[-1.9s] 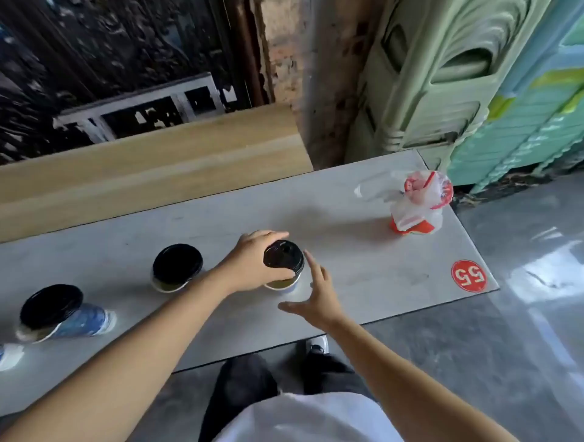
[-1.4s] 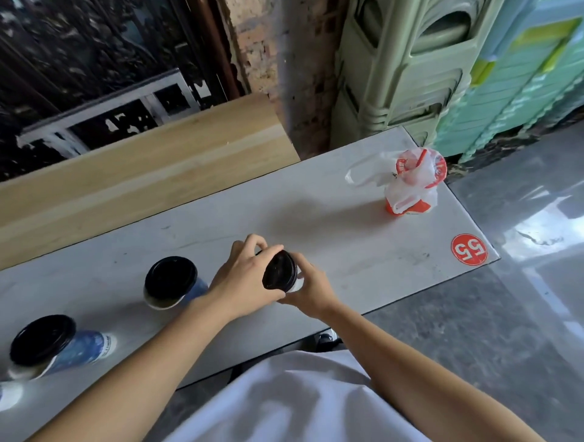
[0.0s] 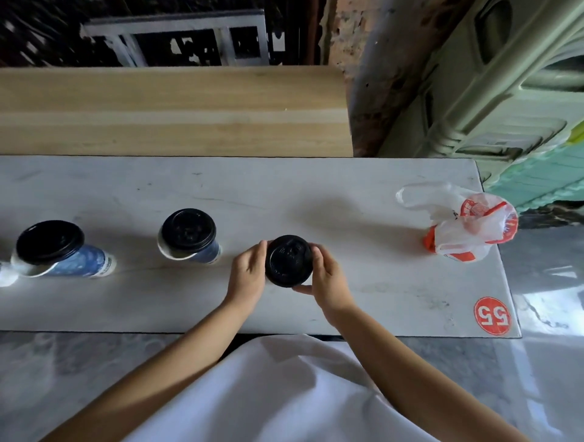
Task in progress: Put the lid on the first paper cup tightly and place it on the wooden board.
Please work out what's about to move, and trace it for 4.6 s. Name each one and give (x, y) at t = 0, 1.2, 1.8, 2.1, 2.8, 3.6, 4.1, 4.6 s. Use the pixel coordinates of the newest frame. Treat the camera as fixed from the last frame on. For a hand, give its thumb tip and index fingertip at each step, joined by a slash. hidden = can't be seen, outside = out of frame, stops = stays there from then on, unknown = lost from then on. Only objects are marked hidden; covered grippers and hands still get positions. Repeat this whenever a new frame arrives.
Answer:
black plastic cup lid: (289, 261) (295, 259) (305, 259) (303, 262) (304, 265) (300, 267) (308, 268) (306, 264)
left hand: (264, 243)/(279, 250) (269, 244)/(284, 243) (281, 240)/(285, 255) (281, 238)/(283, 256) (284, 245)/(295, 248) (290, 237)/(302, 245) (286, 242)/(286, 261) (288, 241)/(295, 249)
right hand: (315, 249)/(299, 248) (318, 244)/(301, 247) (328, 246)/(308, 247) (327, 245)/(306, 249) (328, 252)/(310, 251) (321, 248)/(307, 254) (333, 255)/(316, 251) (330, 251)/(315, 250)

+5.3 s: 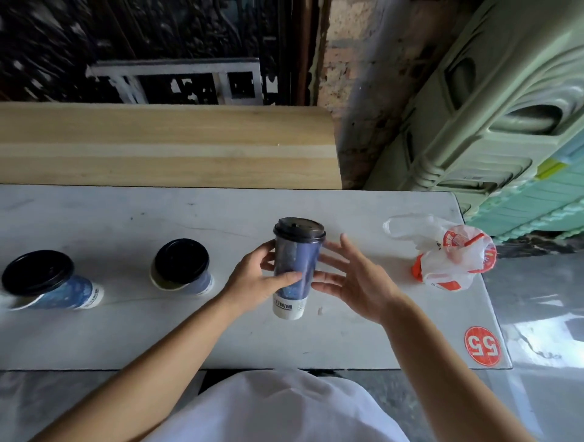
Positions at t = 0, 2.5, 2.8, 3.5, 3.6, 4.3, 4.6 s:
blue paper cup: (295, 272) hidden (282, 114) (285, 139) (277, 146) (283, 157) (283, 164)
black plastic cup lid: (299, 229) hidden (270, 154) (264, 165) (259, 163) (281, 129) (286, 141)
left hand: (300, 276)/(289, 248) (283, 260)/(255, 242) stops

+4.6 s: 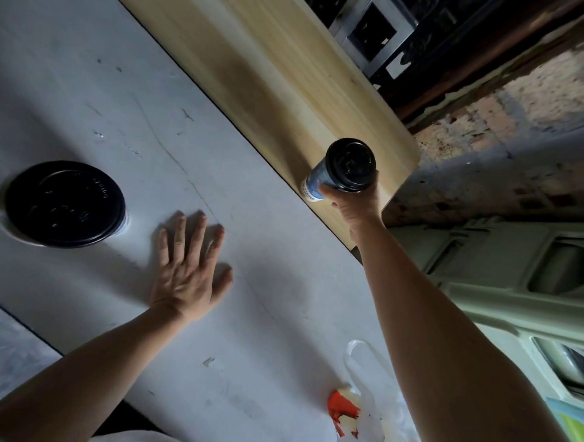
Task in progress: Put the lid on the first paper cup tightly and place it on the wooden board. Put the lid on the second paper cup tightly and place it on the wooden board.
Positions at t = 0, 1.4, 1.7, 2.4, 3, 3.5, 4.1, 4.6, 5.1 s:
blue paper cup: (15, 226) (15, 226) (15, 226) (15, 226) (15, 226) (22, 207) (26, 196) (45, 205) (24, 211)
black plastic cup lid: (65, 203) (65, 203) (65, 203) (65, 203) (65, 203) (69, 200) (50, 183) (21, 178) (25, 200)

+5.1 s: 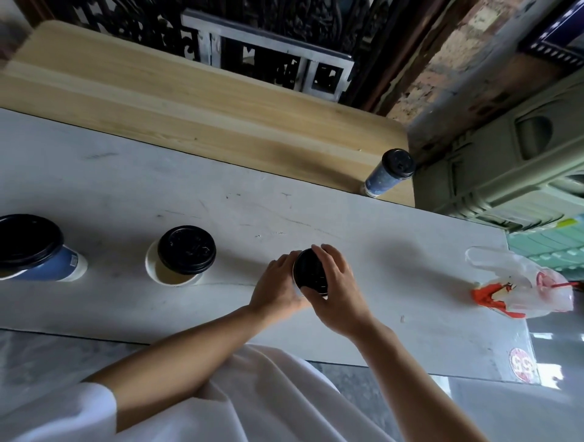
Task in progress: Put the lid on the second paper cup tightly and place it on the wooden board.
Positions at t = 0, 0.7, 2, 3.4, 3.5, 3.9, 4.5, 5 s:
black plastic cup lid: (312, 271) (309, 273) (317, 276) (317, 275) (317, 275) (323, 287) (320, 284) (320, 283)
left hand: (311, 291)/(308, 255) (313, 291)/(306, 264) (296, 258)/(303, 266) (294, 259)/(302, 265) (291, 262)/(300, 266) (300, 266)/(300, 280) (305, 258)/(318, 265) (306, 259)/(323, 264)
right hand: (304, 286)/(312, 249) (302, 286)/(309, 251) (338, 271)/(324, 270) (342, 268)/(324, 268) (342, 271)/(326, 270) (349, 278)/(333, 276) stops

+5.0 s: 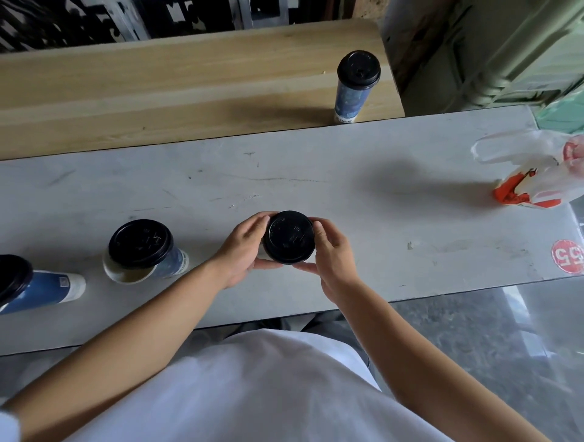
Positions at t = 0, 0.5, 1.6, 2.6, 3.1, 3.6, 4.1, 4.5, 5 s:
blue paper cup: (281, 249) (281, 246) (288, 241) (283, 248) (282, 246) (287, 253) (284, 249) (340, 218) (364, 182)
black plastic cup lid: (289, 237) (296, 233) (299, 233) (295, 241) (293, 241) (294, 245) (288, 229) (318, 184) (338, 191)
left hand: (268, 217)/(286, 217) (275, 218)/(288, 218) (279, 208)/(294, 212) (286, 211)/(275, 229) (285, 213)/(296, 219) (269, 223)/(284, 228) (261, 210)/(276, 221) (285, 191)/(310, 203) (303, 239)/(278, 235)
right hand: (316, 223)/(300, 224) (318, 218)/(301, 220) (317, 214)/(302, 213) (312, 217)/(303, 227) (311, 216)/(298, 224) (321, 235)/(302, 237) (318, 217)/(296, 223) (326, 225)/(325, 187) (361, 205)/(344, 169)

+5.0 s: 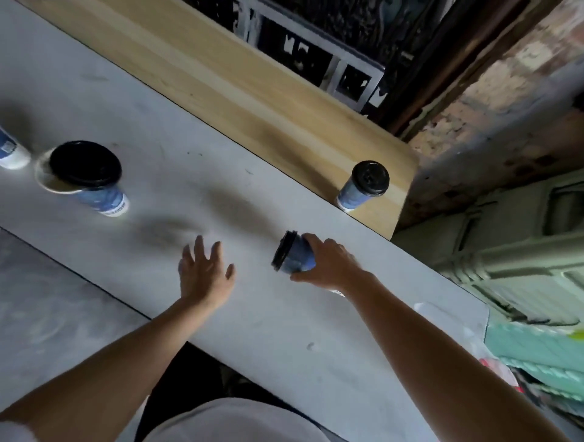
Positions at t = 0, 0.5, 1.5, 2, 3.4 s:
blue paper cup: (308, 260) (314, 183) (282, 163) (283, 160) (301, 151)
black plastic cup lid: (284, 251) (277, 213) (248, 204) (249, 194) (296, 119)
left hand: (230, 268)/(215, 249) (224, 269)/(205, 250) stops
right hand: (290, 276)/(303, 238) (307, 203)/(289, 186) (272, 183)/(260, 168) (280, 176)/(269, 161) (284, 145)/(310, 127)

